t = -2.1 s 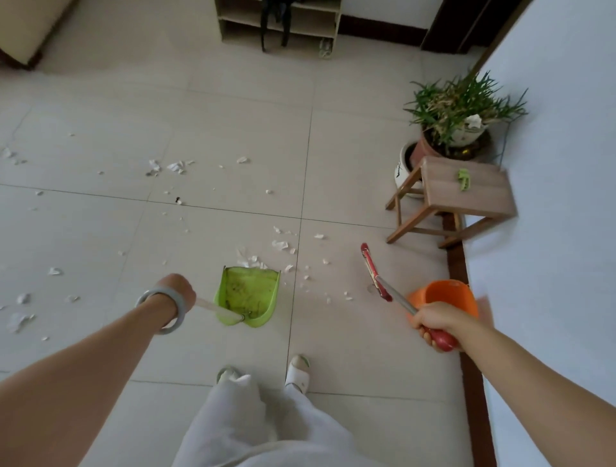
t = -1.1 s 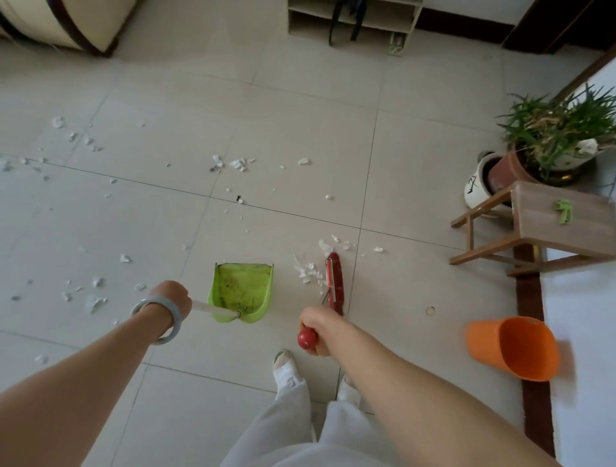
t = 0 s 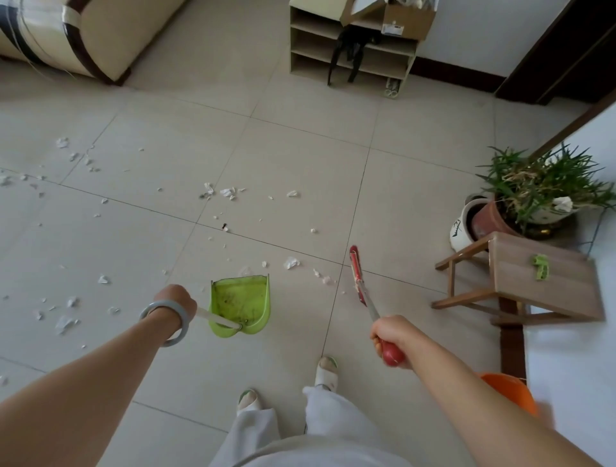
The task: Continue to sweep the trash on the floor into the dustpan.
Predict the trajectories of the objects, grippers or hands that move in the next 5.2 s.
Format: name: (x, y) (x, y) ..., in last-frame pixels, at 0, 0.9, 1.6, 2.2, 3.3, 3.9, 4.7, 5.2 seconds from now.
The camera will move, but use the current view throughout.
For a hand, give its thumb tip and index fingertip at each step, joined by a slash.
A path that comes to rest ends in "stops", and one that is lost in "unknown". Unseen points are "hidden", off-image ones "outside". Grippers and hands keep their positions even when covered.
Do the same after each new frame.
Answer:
green long-handled dustpan: (239, 305) (248, 283) (174, 268) (244, 216) (218, 235) (190, 307) (145, 369) (181, 354)
red broom with metal handle: (366, 294) (312, 263) (270, 222) (339, 181) (288, 149) (228, 236) (190, 265) (238, 244)
pile of white paper scraps: (293, 265) (291, 250) (236, 266) (236, 266) (236, 266) (218, 268) (203, 286) (208, 280)
left hand: (183, 296)/(182, 299) (179, 285)/(181, 283) (113, 265)/(123, 271) (179, 216)/(183, 221) (163, 272)/(165, 272) (111, 355)/(122, 353) (71, 448)/(79, 437) (122, 419)/(131, 414)
right hand: (376, 341)/(372, 339) (309, 299)/(303, 294) (289, 260)/(283, 258) (350, 207)/(344, 202) (309, 164)/(304, 161) (271, 253)/(268, 260) (247, 238)/(240, 246) (306, 208)/(296, 227)

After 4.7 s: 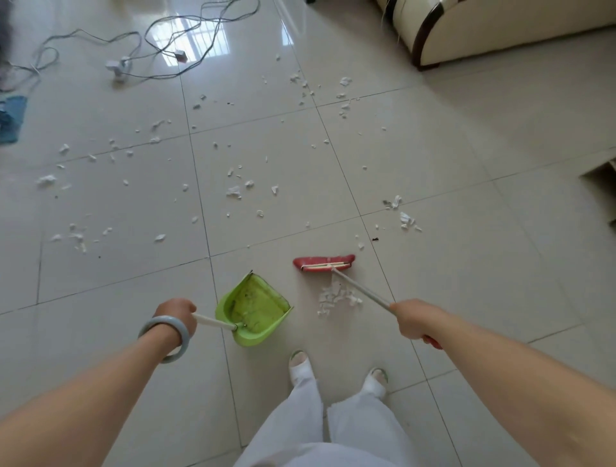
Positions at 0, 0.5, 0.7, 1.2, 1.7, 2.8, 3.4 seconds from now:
green long-handled dustpan: (253, 310) (278, 329) (296, 337) (297, 342) (274, 354) (196, 370) (195, 370)
red broom with metal handle: (349, 280) (401, 311) (418, 314) (333, 352) (295, 391) (224, 389) (296, 370)
pile of white paper scraps: (336, 296) (349, 307) (352, 308) (318, 329) (257, 359) (204, 360) (202, 359)
left hand: (183, 312)/(190, 305) (215, 330)/(220, 329) (234, 338)/(239, 336) (258, 333)/(259, 335) (237, 338)/(236, 342) (139, 371)/(149, 367) (132, 375)/(142, 378)
right hand: (415, 320)/(397, 311) (503, 370)/(468, 365) (477, 371)/(464, 370) (354, 435)/(350, 406) outside outside/(256, 453) (297, 438)/(291, 439)

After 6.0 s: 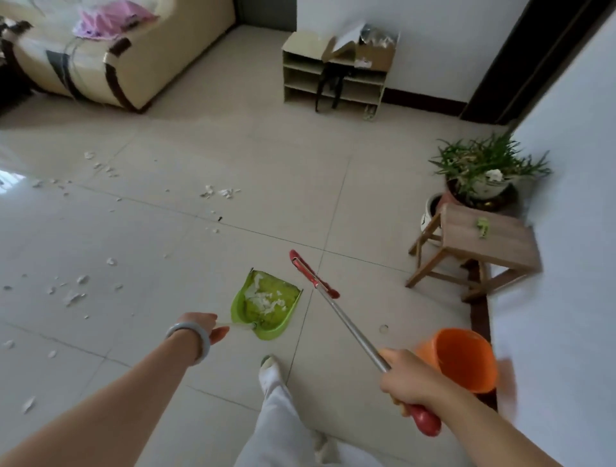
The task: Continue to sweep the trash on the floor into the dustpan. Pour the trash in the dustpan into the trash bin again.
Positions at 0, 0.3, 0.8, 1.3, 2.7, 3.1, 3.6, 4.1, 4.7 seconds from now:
green long-handled dustpan: (265, 305) (338, 312) (416, 333) (404, 350) (178, 318) (162, 326) (143, 337) (141, 337) (145, 346)
red broom with metal handle: (339, 310) (427, 339) (525, 431) outside (299, 322) (229, 299) (198, 326) (218, 353) (145, 376)
pile of white paper scraps: (263, 299) (339, 304) (421, 328) (409, 344) (182, 312) (164, 320) (147, 331) (146, 332) (151, 340)
left hand: (216, 317)/(203, 319) (279, 306)/(273, 302) (343, 284)/(344, 284) (338, 290)/(329, 289) (86, 319)/(98, 313) (78, 334)/(88, 327) (82, 335)/(79, 338) (116, 324)/(98, 330) (125, 330)/(114, 322)
right hand: (391, 382)/(368, 364) (472, 441)/(447, 404) outside outside (279, 365)/(286, 364) (216, 351)/(227, 343) (222, 394)/(225, 367) (202, 414)/(213, 406) (116, 460)/(146, 426)

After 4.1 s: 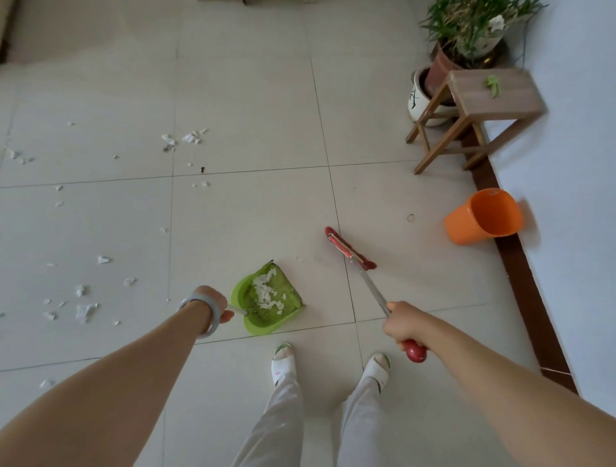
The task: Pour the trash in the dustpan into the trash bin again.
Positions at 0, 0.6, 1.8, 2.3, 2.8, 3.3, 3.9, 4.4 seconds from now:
green long-handled dustpan: (266, 299) (271, 306) (567, 216) outside (615, 169) (583, 148) (577, 134) (598, 116)
red broom with metal handle: (366, 276) (314, 325) outside outside outside outside outside outside
pile of white paper scraps: (268, 293) (272, 299) (568, 213) outside outside (557, 162) hidden hidden
left hand: (231, 299)/(218, 312) (243, 301)/(222, 299) (527, 197)/(478, 197) (548, 193)/(544, 198) (515, 176)/(520, 181) (484, 162)/(490, 164) (461, 153)/(468, 151) (503, 134)/(487, 142)
right hand: (396, 327)/(387, 320) (358, 395)/(343, 362) outside outside outside outside outside outside

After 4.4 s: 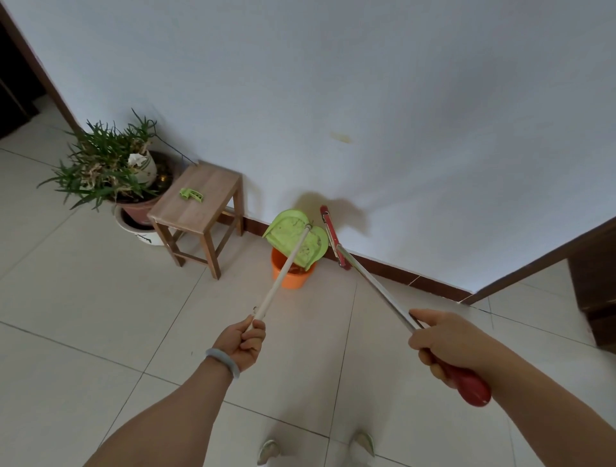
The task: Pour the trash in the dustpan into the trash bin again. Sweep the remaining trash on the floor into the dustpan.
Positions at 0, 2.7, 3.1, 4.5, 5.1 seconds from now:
green long-handled dustpan: (295, 241) outside outside hidden hidden
red broom with metal handle: (373, 281) outside hidden outside hidden
right hand: (417, 343)/(408, 308) outside outside outside unknown

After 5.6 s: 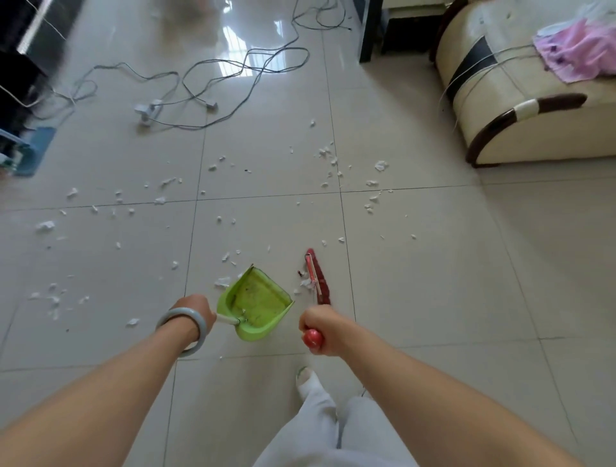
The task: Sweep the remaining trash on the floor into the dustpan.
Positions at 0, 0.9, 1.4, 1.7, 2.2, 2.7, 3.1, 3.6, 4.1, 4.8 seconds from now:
green long-handled dustpan: (253, 304) (351, 227) (373, 215) (338, 229) (298, 216) (344, 160) (359, 147) (316, 179) (291, 181) (323, 108)
red broom with metal handle: (317, 289) (470, 195) (448, 179) (392, 193) (358, 163) (437, 93) (420, 93) (346, 127) (322, 117) (365, 50)
left hand: (206, 312)/(201, 319) (310, 230)/(303, 240) (316, 220)/(306, 229) (286, 230)/(278, 234) (263, 214)/(257, 224) (308, 168)/(301, 177) (319, 164)/(314, 177) (291, 196)/(289, 207) (266, 193)/(263, 204) (298, 132)/(300, 141)
right hand: (307, 330)/(303, 323) (472, 231)/(470, 224) (449, 214)/(446, 209) (394, 233)/(389, 229) (378, 196)/(373, 196) (445, 119)/(442, 113) (427, 116)/(423, 113) (359, 159)/(357, 151) (351, 138)/(347, 136) (380, 61)/(372, 59)

